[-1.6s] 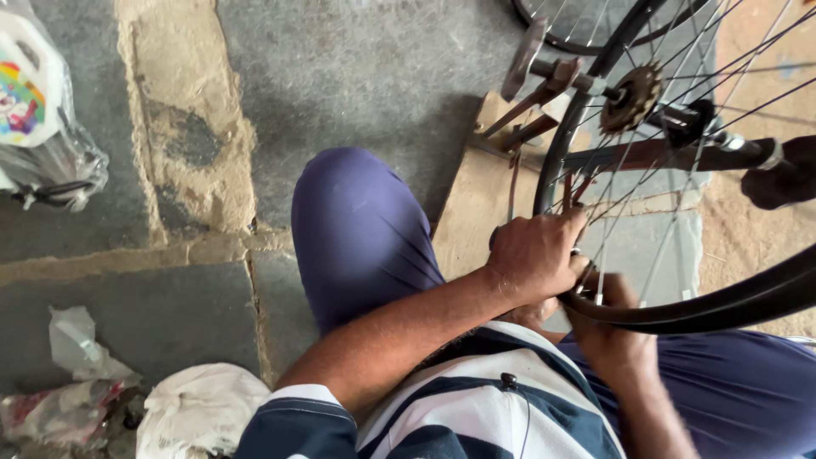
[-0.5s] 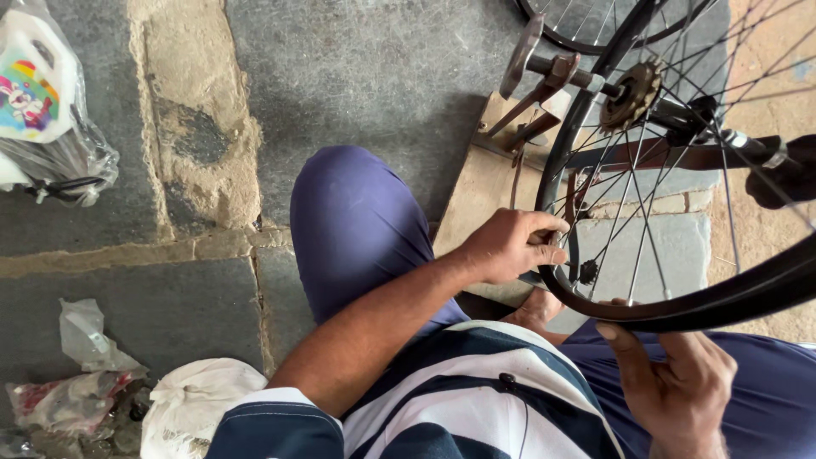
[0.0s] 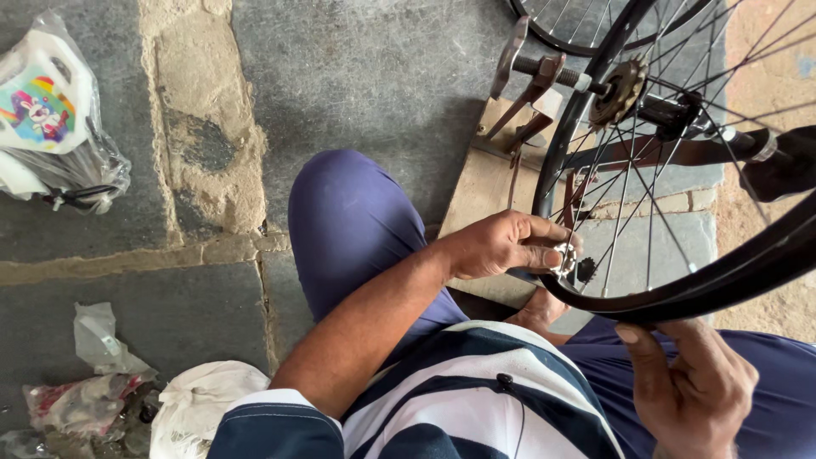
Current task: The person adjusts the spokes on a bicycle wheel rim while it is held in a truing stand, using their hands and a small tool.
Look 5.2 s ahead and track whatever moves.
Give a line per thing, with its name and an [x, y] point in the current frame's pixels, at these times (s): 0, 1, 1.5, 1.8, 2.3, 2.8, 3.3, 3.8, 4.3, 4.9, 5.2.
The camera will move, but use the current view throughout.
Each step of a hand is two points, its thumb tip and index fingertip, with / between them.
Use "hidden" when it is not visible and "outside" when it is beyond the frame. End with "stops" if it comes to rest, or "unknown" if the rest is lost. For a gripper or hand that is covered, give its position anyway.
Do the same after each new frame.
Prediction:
black spoked bicycle wheel with sprocket: [663, 112] [629, 117] [606, 130] [642, 113] [630, 126] [635, 121] [612, 131] stops
small round metal spoke wrench: [564, 258] [552, 257] [568, 247] [597, 233] [593, 239] [590, 233] [593, 237] [586, 238] [582, 239] [582, 235] [583, 232]
small black gauge knob screw: hidden hidden hidden [497, 233] [497, 233] [497, 233] [479, 241] [472, 245] [495, 233] stops
left hand: [561, 263]/[582, 246] [563, 284]/[557, 254] [585, 251]/[574, 226] [608, 333]/[599, 302] [534, 312]/[543, 280] [561, 332]/[551, 289] [485, 246]/[478, 226] [479, 240]/[469, 231] [505, 238]/[500, 221] [524, 321]/[531, 286] [533, 318]/[537, 287]
right hand: [629, 317]/[644, 305] [634, 301]/[618, 273] [533, 266]/[525, 238] [584, 263]/[613, 229] [591, 248]/[597, 225] [584, 253]/[593, 231] [584, 252]/[598, 225] [577, 252]/[589, 229] [572, 253]/[586, 228] [576, 250]/[595, 224] [575, 249]/[595, 223]

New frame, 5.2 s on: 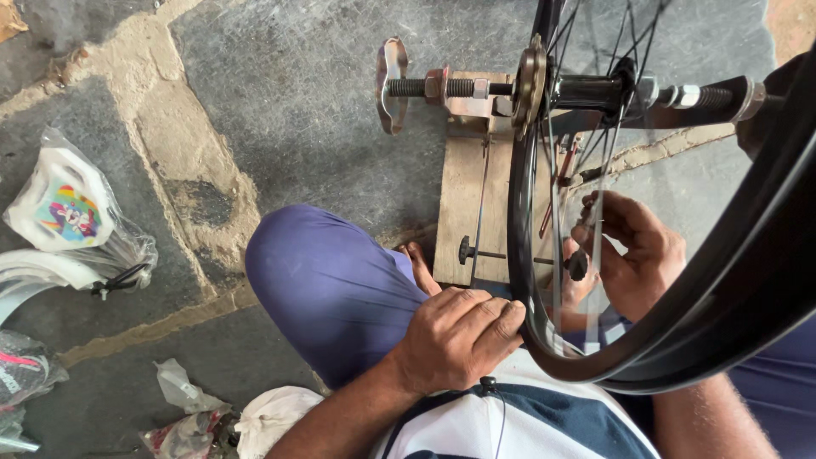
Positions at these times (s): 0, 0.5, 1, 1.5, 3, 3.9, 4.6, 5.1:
black spoked bicycle wheel with sprocket: [592, 93] [594, 94] [603, 94] [649, 80] [638, 78] [612, 79] [641, 72] [678, 62]
small round metal spoke wrench: [589, 212] [590, 212] [561, 239] [557, 248] [551, 249] [539, 241] [526, 245] [573, 240]
left hand: [523, 336]/[518, 304] [523, 338]/[517, 305] [528, 344]/[521, 308] [548, 223]/[545, 157] [550, 200]/[536, 148] [546, 211]/[540, 162] [551, 216]/[545, 161] [561, 218]/[555, 162]
right hand: [582, 234]/[602, 198] [581, 235]/[601, 203] [568, 258]/[564, 224] [555, 267]/[568, 239] [569, 263]/[558, 235] [552, 246]/[548, 226] [609, 235]/[536, 223] [599, 246]/[584, 227]

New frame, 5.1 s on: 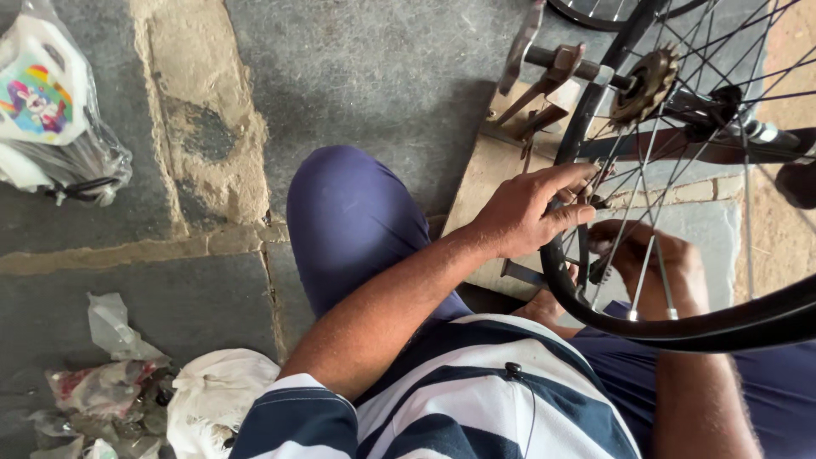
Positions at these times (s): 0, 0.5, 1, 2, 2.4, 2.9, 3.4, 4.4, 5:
black spoked bicycle wheel with sprocket: [699, 111] [697, 105] [698, 105] [696, 106] [694, 108] [690, 93] [686, 98] [671, 105] [682, 106]
small round metal spoke wrench: [587, 242] [574, 244] [571, 248] [569, 241] [587, 239] [610, 238] hidden hidden hidden
left hand: [594, 215]/[594, 166] [594, 220]/[594, 169] [599, 224]/[599, 172] [596, 219]/[594, 167] [609, 199]/[604, 172] [606, 188]/[604, 193] [614, 227]/[601, 186] [616, 234]/[598, 200] [625, 244]/[602, 212]
right hand: [609, 251]/[600, 232] [590, 261]/[589, 239] [580, 246]/[575, 219] [575, 246]/[585, 209] [603, 230]/[601, 207] [612, 248]/[619, 227] [606, 218]/[570, 213] [555, 257]/[565, 229] [562, 287]/[558, 264]

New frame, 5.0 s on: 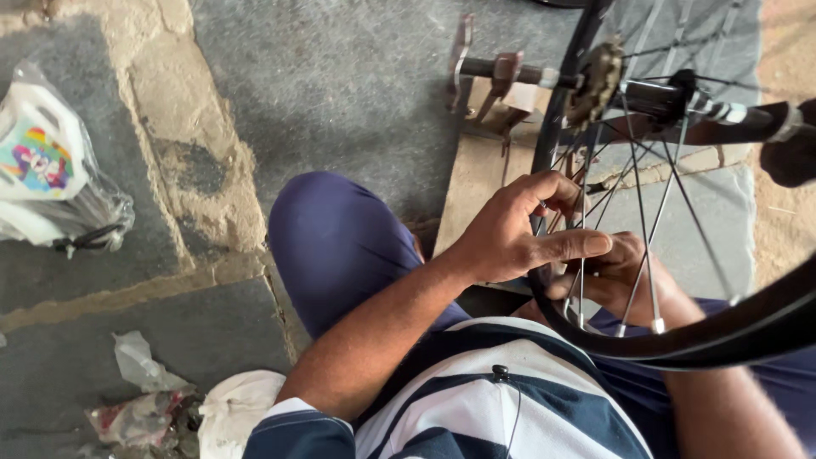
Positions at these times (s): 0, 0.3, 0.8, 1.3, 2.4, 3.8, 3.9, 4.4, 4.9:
black spoked bicycle wheel with sprocket: [650, 99] [667, 97] [685, 98] [680, 97] [678, 101] [650, 103] [638, 102] [621, 103] [617, 106]
small round metal spoke wrench: hidden hidden [565, 253] [563, 258] [560, 273] hidden hidden [605, 234] [604, 234]
left hand: [596, 251]/[579, 216] [598, 254]/[582, 208] [590, 232]/[578, 177] [589, 230]/[575, 178] [595, 225]/[580, 199] [690, 380]/[662, 317] [633, 378]/[619, 331] [536, 316]/[539, 283] [534, 320]/[536, 287]
right hand: [555, 289]/[550, 266] [575, 257]/[561, 238] [585, 254]/[590, 232] [574, 267]/[574, 242] [550, 280]/[558, 242] [575, 221]/[588, 210] [595, 219]/[609, 206] [619, 228]/[624, 217] [616, 231]/[625, 220]

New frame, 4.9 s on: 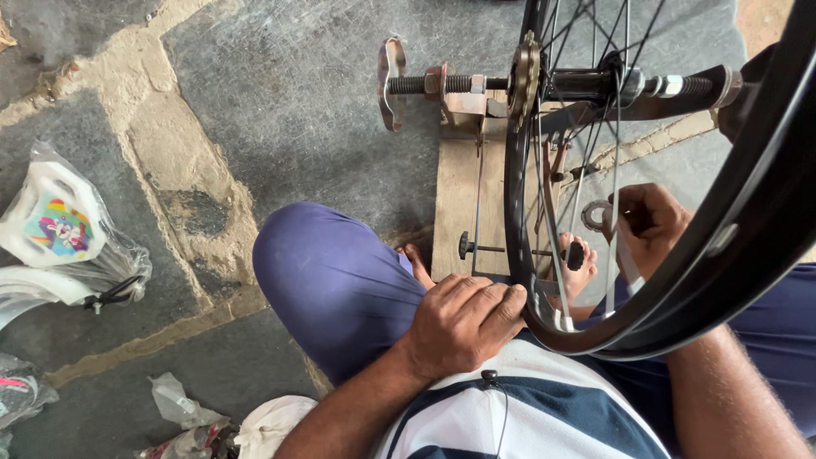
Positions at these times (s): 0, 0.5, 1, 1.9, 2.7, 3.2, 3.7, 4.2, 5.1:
small round metal spoke wrench: [598, 217] [594, 213] [597, 217] [767, 164] hidden hidden hidden hidden hidden
left hand: [524, 319]/[518, 287] [594, 391]/[571, 330] [475, 237]/[455, 217] [408, 167]/[365, 133] [468, 51]/[439, 61] [454, 39]/[422, 68] [463, 66]/[431, 71] [471, 27]/[434, 32] [515, 327]/[503, 269]
right hand: [609, 212]/[617, 199] [603, 210]/[613, 202] [612, 217]/[620, 205] [782, 169]/[786, 153] [724, 93]/[750, 71] [727, 73]/[758, 51] [739, 74]/[773, 51] [761, 69]/[795, 43] [780, 110]/[815, 87]

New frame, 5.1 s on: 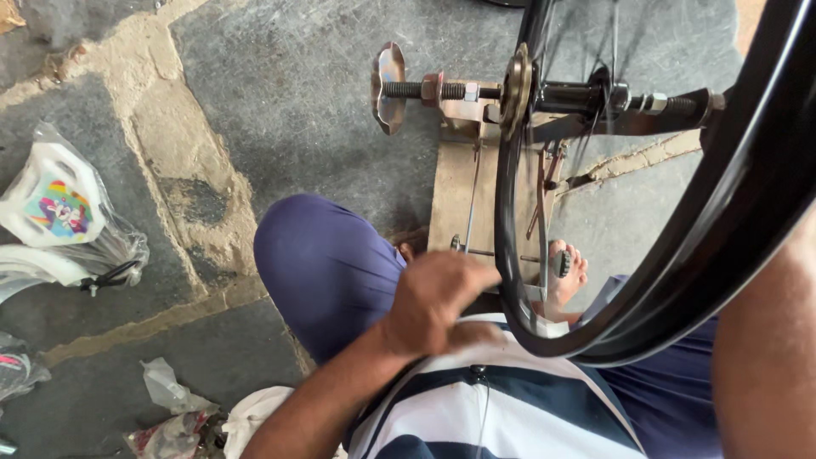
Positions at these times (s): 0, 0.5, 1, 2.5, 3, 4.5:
black spoked bicycle wheel with sprocket: [570, 98] [566, 105] [564, 106] [574, 102] [593, 102] [616, 100]
left hand: [498, 332]/[491, 276] [505, 318]/[501, 296] [528, 344]/[504, 310] [519, 341]/[506, 310] [526, 341]/[513, 311] [536, 353]/[517, 320]
right hand: [762, 132]/[798, 111] [726, 236]/[757, 224] [724, 240]/[754, 228] [533, 261]/[533, 232] [513, 266]/[537, 242] [533, 266]/[524, 241]

